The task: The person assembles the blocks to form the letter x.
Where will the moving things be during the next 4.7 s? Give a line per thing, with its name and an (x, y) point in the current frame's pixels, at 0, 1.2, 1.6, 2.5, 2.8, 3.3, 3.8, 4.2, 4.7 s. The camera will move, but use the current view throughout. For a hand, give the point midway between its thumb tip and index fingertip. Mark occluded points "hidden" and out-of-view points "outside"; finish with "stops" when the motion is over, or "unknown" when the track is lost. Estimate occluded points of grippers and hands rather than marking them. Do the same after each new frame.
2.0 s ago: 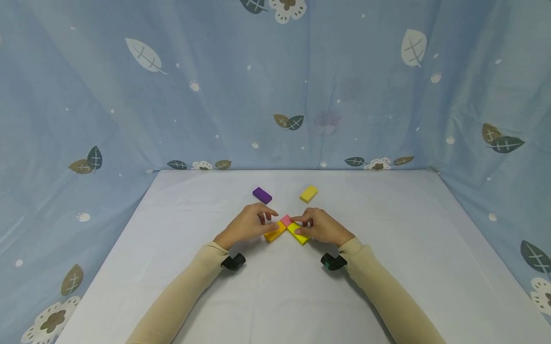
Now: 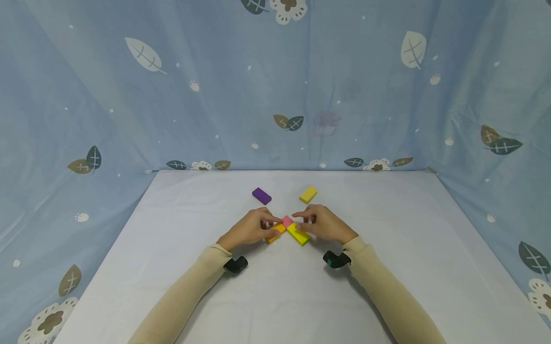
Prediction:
right hand: (293, 224) (319, 190) (321, 188) (318, 190) (315, 191) (311, 193) (309, 194) stops

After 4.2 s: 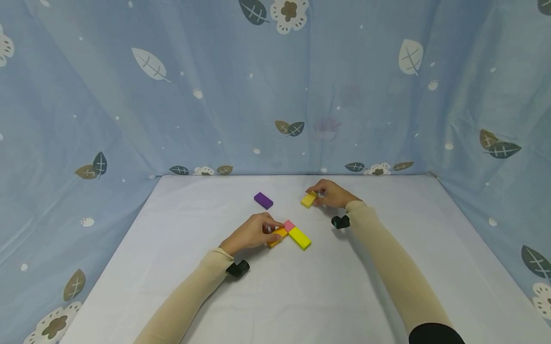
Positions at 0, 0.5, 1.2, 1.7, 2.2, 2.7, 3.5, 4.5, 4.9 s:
pale yellow rectangular block: (309, 199) (310, 200) (311, 201) (312, 202) (310, 203) (309, 205) (306, 207) (304, 210) (303, 212)
right hand: (308, 199) (309, 200) (311, 202) (311, 203) (310, 204) (309, 205) (306, 208) (304, 212) (304, 213)

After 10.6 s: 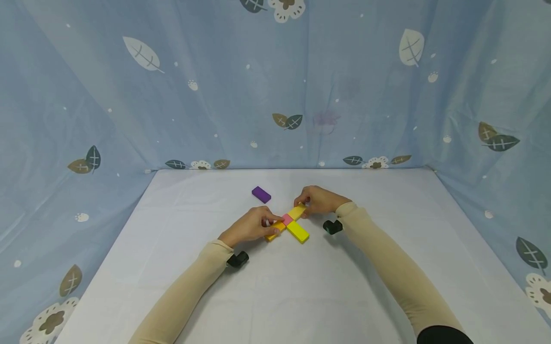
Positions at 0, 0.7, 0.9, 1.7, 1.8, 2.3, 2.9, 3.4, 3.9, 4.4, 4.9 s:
right hand: (296, 214) (295, 213) (295, 212) (298, 208) (299, 209) (299, 211) (299, 214) (297, 219) (295, 222) stops

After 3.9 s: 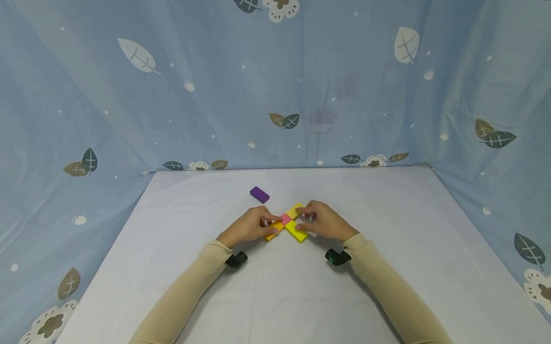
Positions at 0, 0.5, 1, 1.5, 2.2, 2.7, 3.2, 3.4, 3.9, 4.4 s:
left hand: (278, 228) (277, 228) (277, 228) (277, 228) (278, 226) (273, 211) (258, 191) (255, 188) (251, 184) (250, 185)

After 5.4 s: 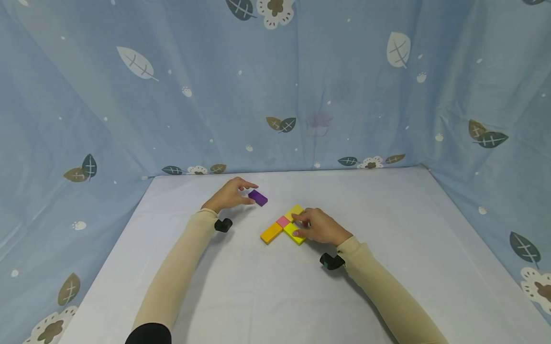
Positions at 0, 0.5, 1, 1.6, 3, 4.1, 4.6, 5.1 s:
left hand: (253, 195) (255, 197) (257, 200) (256, 201) (255, 202) (257, 204) stops

